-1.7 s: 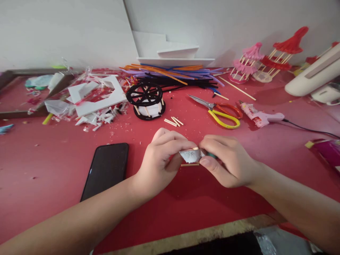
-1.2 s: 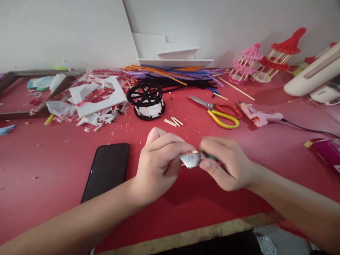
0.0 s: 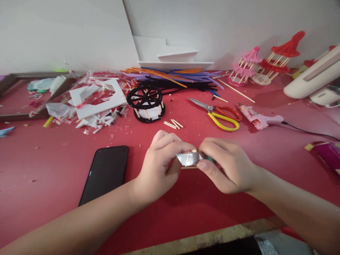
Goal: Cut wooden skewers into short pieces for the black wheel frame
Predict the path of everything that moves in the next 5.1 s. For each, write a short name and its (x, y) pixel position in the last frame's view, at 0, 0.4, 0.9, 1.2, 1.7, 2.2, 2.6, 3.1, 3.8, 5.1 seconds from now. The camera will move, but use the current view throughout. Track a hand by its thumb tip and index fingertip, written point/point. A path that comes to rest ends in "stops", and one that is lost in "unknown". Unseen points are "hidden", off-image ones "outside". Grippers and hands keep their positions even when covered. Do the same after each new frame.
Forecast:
utility knife with teal handle: (200, 157) (200, 157) (200, 158) (202, 161) (227, 131) (212, 165) (222, 148) (223, 148) (220, 148) (223, 169)
short wooden skewer piece: (194, 151) (194, 151) (194, 152) (195, 156) (189, 145) (192, 153) (203, 139) (204, 139) (203, 139) (197, 157)
short wooden skewer piece: (175, 124) (175, 124) (175, 124) (175, 124) (175, 124) (175, 124) (175, 124) (175, 124) (176, 126) (192, 158)
left hand: (178, 152)/(195, 155) (179, 152)/(195, 155) (177, 153)/(195, 157) (184, 155)/(194, 161) (187, 147)/(191, 155) (196, 149)/(198, 155) (172, 132)/(177, 128) (179, 133)/(173, 123) (177, 129)/(173, 116) (196, 162)/(194, 143)
right hand: (198, 164)/(208, 165) (198, 164)/(209, 165) (198, 165)/(209, 167) (199, 169)/(210, 171) (213, 143)/(216, 134) (194, 166)/(193, 143) (204, 148)/(207, 129) (205, 148)/(206, 130) (204, 147)/(203, 129) (198, 167)/(194, 145)

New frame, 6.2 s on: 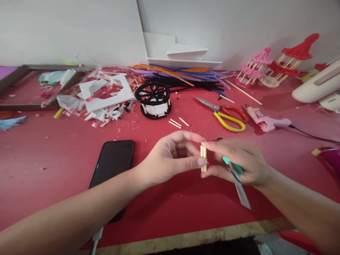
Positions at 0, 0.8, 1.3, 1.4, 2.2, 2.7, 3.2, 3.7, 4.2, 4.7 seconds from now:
utility knife with teal handle: (234, 172) (230, 155) (214, 153) (220, 143) (208, 155) (209, 160) (222, 133) (206, 157) stops
short wooden skewer piece: (205, 159) (207, 145) (209, 157) (209, 157) (209, 157) (209, 157) (209, 157) hidden hidden hidden
short wooden skewer piece: (202, 158) (193, 142) (186, 135) (188, 136) (202, 150) (202, 155) (200, 154) (202, 151) stops
left hand: (205, 166)/(205, 144) (198, 147)/(194, 141) (190, 137)/(189, 138) (192, 140)/(190, 141) (189, 155)/(201, 155) (191, 154)/(199, 160) (194, 153)/(197, 159) (191, 152)/(200, 158) (187, 153)/(199, 155) (188, 152)/(199, 153)
right hand: (205, 170)/(203, 147) (211, 155)/(207, 136) (211, 164)/(203, 141) (216, 155)/(208, 138) (206, 162)/(212, 159) (205, 169)/(214, 166) (221, 136)/(225, 142) (204, 161)/(215, 165) (201, 163)/(215, 164) (201, 164)/(215, 164)

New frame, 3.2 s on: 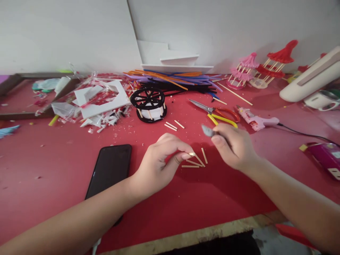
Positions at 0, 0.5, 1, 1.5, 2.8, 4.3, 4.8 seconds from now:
utility knife with teal handle: (214, 134) (200, 157) (199, 156) (199, 156) (200, 160) (220, 173) (202, 151)
short wooden skewer piece: (192, 154) (195, 152) (194, 151) (194, 151) (194, 154) (190, 147) (191, 144)
left hand: (188, 153)/(191, 159) (186, 153)/(195, 158) (182, 154)/(193, 155) (183, 153)/(193, 153) (188, 153)/(192, 157) (193, 147)/(189, 145) (188, 147)/(190, 147)
right hand: (213, 136)/(218, 142) (198, 161)/(209, 164) (196, 163)/(209, 163) (195, 164)/(209, 164) (195, 167)/(210, 166) (199, 159)/(196, 159) (199, 159)/(201, 156)

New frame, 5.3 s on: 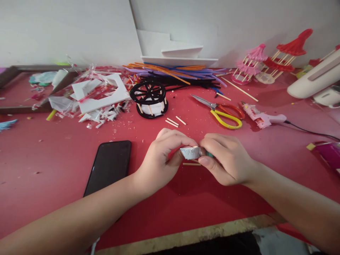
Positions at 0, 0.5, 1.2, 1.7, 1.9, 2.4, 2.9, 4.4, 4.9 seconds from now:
utility knife with teal handle: (201, 152) (201, 154) (203, 145) (203, 152) (201, 154) (202, 156) (211, 159) (232, 155) (225, 158)
short wooden skewer piece: (195, 147) (196, 150) (194, 155) (193, 146) (195, 148) (196, 151) (192, 149) (205, 150) (199, 152)
short wooden skewer piece: (181, 120) (181, 120) (181, 120) (181, 120) (181, 120) (181, 120) (181, 120) (202, 151) (194, 151)
left hand: (185, 148)/(196, 151) (184, 150)/(196, 155) (186, 151)/(194, 162) (185, 146)/(192, 154) (182, 148)/(194, 155) (185, 150)/(196, 157) (195, 145)/(196, 145) (204, 149)/(192, 133) (199, 154)/(188, 136)
right hand: (199, 159)/(208, 160) (199, 162)/(210, 163) (208, 144)/(219, 150) (200, 158)/(209, 161) (200, 160)/(209, 163) (200, 160)/(210, 163) (195, 164)/(194, 140) (202, 165)/(205, 140) (196, 168)/(199, 141)

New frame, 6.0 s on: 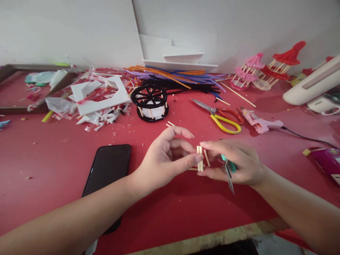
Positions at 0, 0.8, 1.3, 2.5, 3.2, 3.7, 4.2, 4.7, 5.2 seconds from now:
utility knife with teal handle: (228, 169) (227, 170) (214, 158) (207, 160) (207, 161) (209, 165) (206, 160) stops
short wooden skewer piece: (199, 158) (200, 160) (183, 138) (201, 154) (202, 156) (203, 160) (197, 150) (200, 153) (201, 154)
left hand: (202, 159)/(191, 141) (205, 162)/(197, 150) (189, 135)/(185, 135) (189, 155)/(200, 161) (189, 157)/(200, 163) (195, 163)/(204, 173) (189, 150)/(197, 156) (189, 153)/(200, 160) (187, 156)/(201, 160)
right hand: (203, 169)/(201, 146) (203, 172)/(201, 150) (210, 162)/(201, 148) (207, 170)/(213, 165) (208, 170)/(215, 168) (208, 163)/(217, 163) (203, 167)/(212, 167) stops

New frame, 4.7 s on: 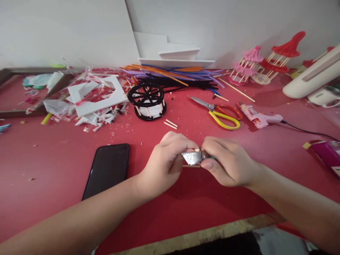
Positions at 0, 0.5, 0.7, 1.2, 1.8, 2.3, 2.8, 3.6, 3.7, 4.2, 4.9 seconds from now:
utility knife with teal handle: (203, 157) (203, 157) (203, 157) (204, 157) (204, 158) (226, 135) (215, 164) (226, 150) (226, 151) (226, 164) (221, 166)
short wooden skewer piece: (197, 150) (198, 151) (198, 151) (199, 152) (198, 154) (196, 147) (195, 153) (206, 141) (205, 143) (202, 158) (200, 158)
short wooden skewer piece: (170, 125) (170, 125) (170, 125) (170, 125) (170, 125) (170, 125) (170, 125) (174, 128) (176, 130) (199, 159) (196, 159)
left hand: (186, 151)/(197, 157) (184, 153)/(198, 157) (185, 153)/(198, 157) (183, 154)/(198, 158) (185, 153)/(197, 160) (192, 149)/(198, 154) (202, 152)/(200, 153) (167, 128)/(172, 129) (171, 130)/(176, 132) (201, 153)/(199, 153) (203, 161)/(201, 162)

